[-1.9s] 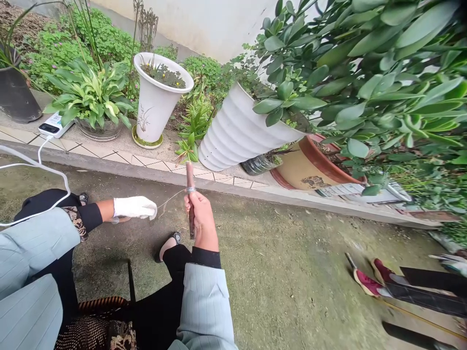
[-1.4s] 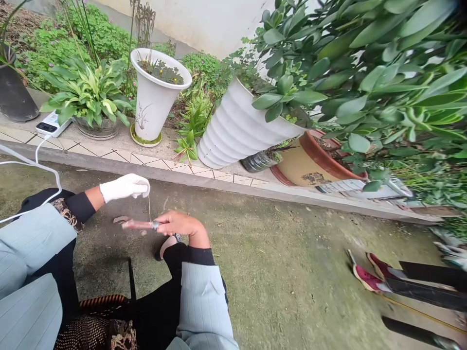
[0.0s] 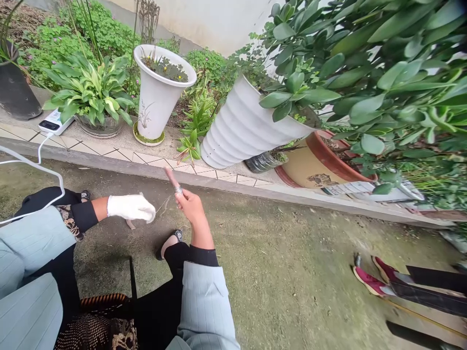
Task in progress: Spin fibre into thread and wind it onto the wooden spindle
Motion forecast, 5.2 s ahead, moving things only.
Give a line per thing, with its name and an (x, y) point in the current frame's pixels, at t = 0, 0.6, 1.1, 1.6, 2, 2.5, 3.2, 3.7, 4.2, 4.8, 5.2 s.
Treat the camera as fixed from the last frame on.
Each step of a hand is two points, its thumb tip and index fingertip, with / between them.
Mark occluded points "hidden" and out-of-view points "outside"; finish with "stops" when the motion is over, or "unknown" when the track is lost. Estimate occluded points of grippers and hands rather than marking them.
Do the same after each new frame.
wooden spindle with wound thread: (181, 195) (190, 192) (180, 196) (178, 213) (169, 222) (177, 205) (159, 229) (175, 228) (149, 257) (153, 257) (141, 262)
thin pale thread: (165, 203) (169, 198) (162, 211) (155, 203) (156, 212) (157, 215) (144, 233) (154, 225) (141, 240) (142, 241) (137, 240)
left hand: (151, 218)/(147, 224) (153, 216)/(149, 220) (145, 233)/(136, 240) (147, 198)/(142, 203) (150, 209)/(145, 212) (139, 226)/(133, 230) (130, 244)/(124, 248) (138, 237)/(134, 242) (137, 232)/(132, 235) (136, 235)/(132, 238) (136, 222)/(134, 225)
right hand: (176, 193)/(174, 197) (189, 187)/(184, 188) (176, 196)/(175, 199) (170, 216)/(164, 214) (164, 227)/(167, 229) (172, 205)/(173, 207) (154, 231)/(156, 236) (170, 224)/(165, 225) (145, 267)/(146, 263) (147, 260)/(153, 262) (140, 268)/(148, 268)

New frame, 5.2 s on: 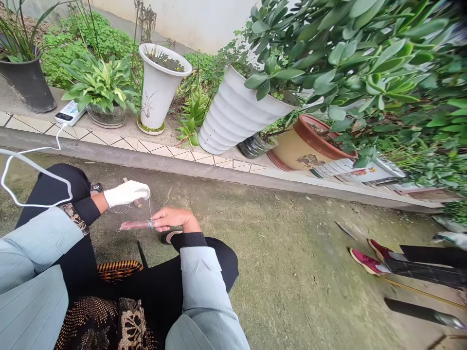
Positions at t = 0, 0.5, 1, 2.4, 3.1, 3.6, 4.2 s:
wooden spindle with wound thread: (155, 224) (167, 217) (178, 193) (171, 196) (173, 196) (160, 225) (168, 203)
thin pale thread: (150, 207) (154, 214) (163, 194) (159, 195) (160, 195) (152, 211) (158, 205)
left hand: (148, 193)/(145, 198) (148, 213)/(143, 216) (152, 210)/(151, 215) (151, 205)/(148, 211) (152, 204)/(149, 209) (148, 203)/(145, 207) (149, 206)/(146, 211)
right hand: (154, 226)/(161, 230) (159, 218)/(167, 222) (178, 184)/(171, 187) (166, 191)/(163, 197) (169, 192)/(167, 198) (156, 226)/(159, 228) (164, 205)/(168, 210)

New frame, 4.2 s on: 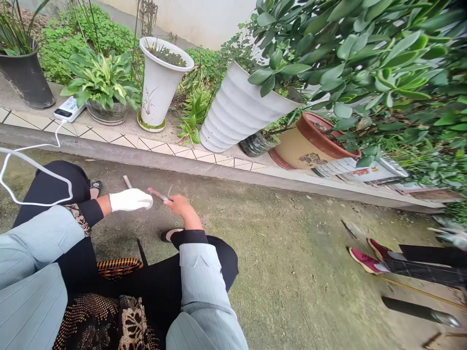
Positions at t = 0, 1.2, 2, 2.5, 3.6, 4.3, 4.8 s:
wooden spindle with wound thread: (169, 201) (187, 189) (173, 194) (155, 218) (173, 196) (178, 192) (159, 218)
thin pale thread: (158, 203) (167, 190) (159, 194) (151, 208) (160, 203) (163, 202) (152, 205)
right hand: (164, 204)/(168, 208) (184, 184)/(178, 187) (168, 191)/(166, 197) (153, 223)/(160, 225) (168, 197)/(172, 203) (173, 188)/(173, 194) (157, 222)/(164, 224)

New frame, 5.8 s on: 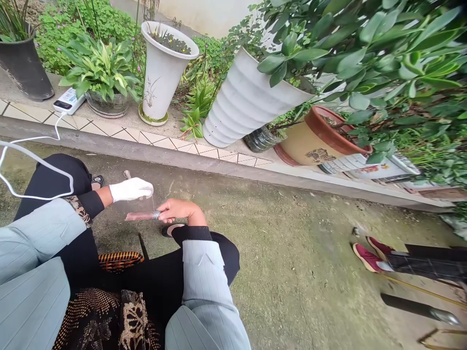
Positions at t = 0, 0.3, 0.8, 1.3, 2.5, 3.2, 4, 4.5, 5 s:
wooden spindle with wound thread: (159, 215) (183, 185) (160, 203) (162, 212) (157, 206) (156, 220) (150, 226) (141, 235) (149, 230)
thin pale thread: (153, 201) (166, 193) (153, 195) (155, 198) (147, 214) (146, 218) (143, 217) (138, 219) (142, 222)
left hand: (151, 194)/(148, 198) (153, 204)/(149, 209) (150, 192)/(147, 197) (150, 189)/(146, 194) (138, 222)/(135, 224) (138, 220)/(136, 221) (137, 208)/(137, 211) (137, 210)/(135, 215) (139, 217)/(134, 221)
right hand: (159, 221)/(161, 222) (178, 182)/(178, 189) (157, 206)/(160, 209) (160, 217)/(164, 217) (155, 210)/(158, 214) (151, 224)/(156, 227) (147, 230)/(155, 234) (141, 241)/(144, 240) (151, 236)/(153, 236)

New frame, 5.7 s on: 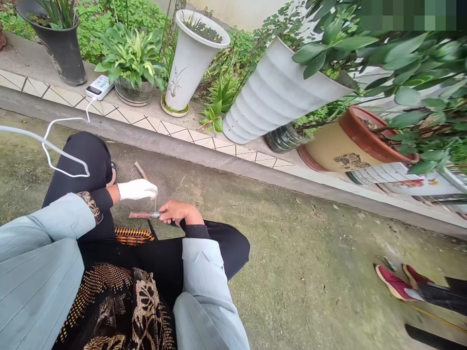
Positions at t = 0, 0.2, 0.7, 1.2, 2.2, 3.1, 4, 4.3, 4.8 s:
wooden spindle with wound thread: (159, 216) (182, 191) (159, 216) (177, 198) (173, 198) (185, 187) (180, 185) (162, 215) (190, 177)
thin pale thread: (155, 203) (168, 192) (157, 201) (166, 198) (162, 195) (171, 192) (169, 189) (158, 205) (173, 182)
right hand: (160, 223)/(163, 223) (178, 191)/(176, 194) (161, 223)/(164, 223) (176, 204)/(177, 206) (170, 202)/(170, 202) (183, 188)/(183, 192) (175, 183)/(175, 187) (163, 222)/(167, 222) (186, 175)/(185, 179)

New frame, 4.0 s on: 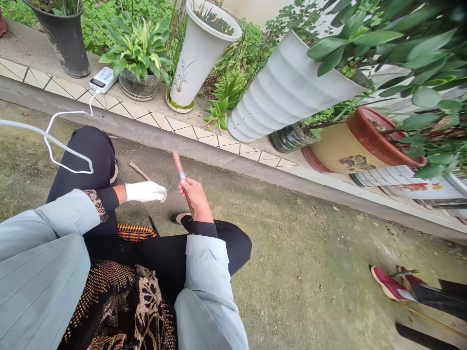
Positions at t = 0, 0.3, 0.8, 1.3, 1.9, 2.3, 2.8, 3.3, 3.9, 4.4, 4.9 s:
wooden spindle with wound thread: (184, 182) (165, 212) (195, 175) (170, 208) (183, 184) (168, 208) (193, 178) (176, 190) (171, 200) (172, 201) (194, 177)
thin pale thread: (172, 186) (161, 202) (177, 179) (164, 196) (172, 185) (163, 193) (177, 182) (166, 186) (165, 190) (165, 195) (178, 177)
left hand: (164, 197)/(161, 203) (159, 198)/(154, 201) (163, 192)/(160, 198) (161, 187)/(157, 191) (164, 190)/(159, 195) (162, 183)/(159, 188) (163, 191)/(160, 196) (164, 183)/(159, 187) (162, 183)/(158, 187) (162, 192)/(157, 196) (164, 188)/(161, 192)
right hand: (178, 180)/(178, 184) (166, 219)/(170, 219) (190, 172)/(189, 176) (171, 215)/(173, 215) (180, 188)/(182, 191) (170, 214)/(169, 214) (188, 180)/(188, 183) (174, 195)/(174, 196) (170, 207)/(171, 207) (173, 205)/(176, 208) (189, 175)/(189, 181)

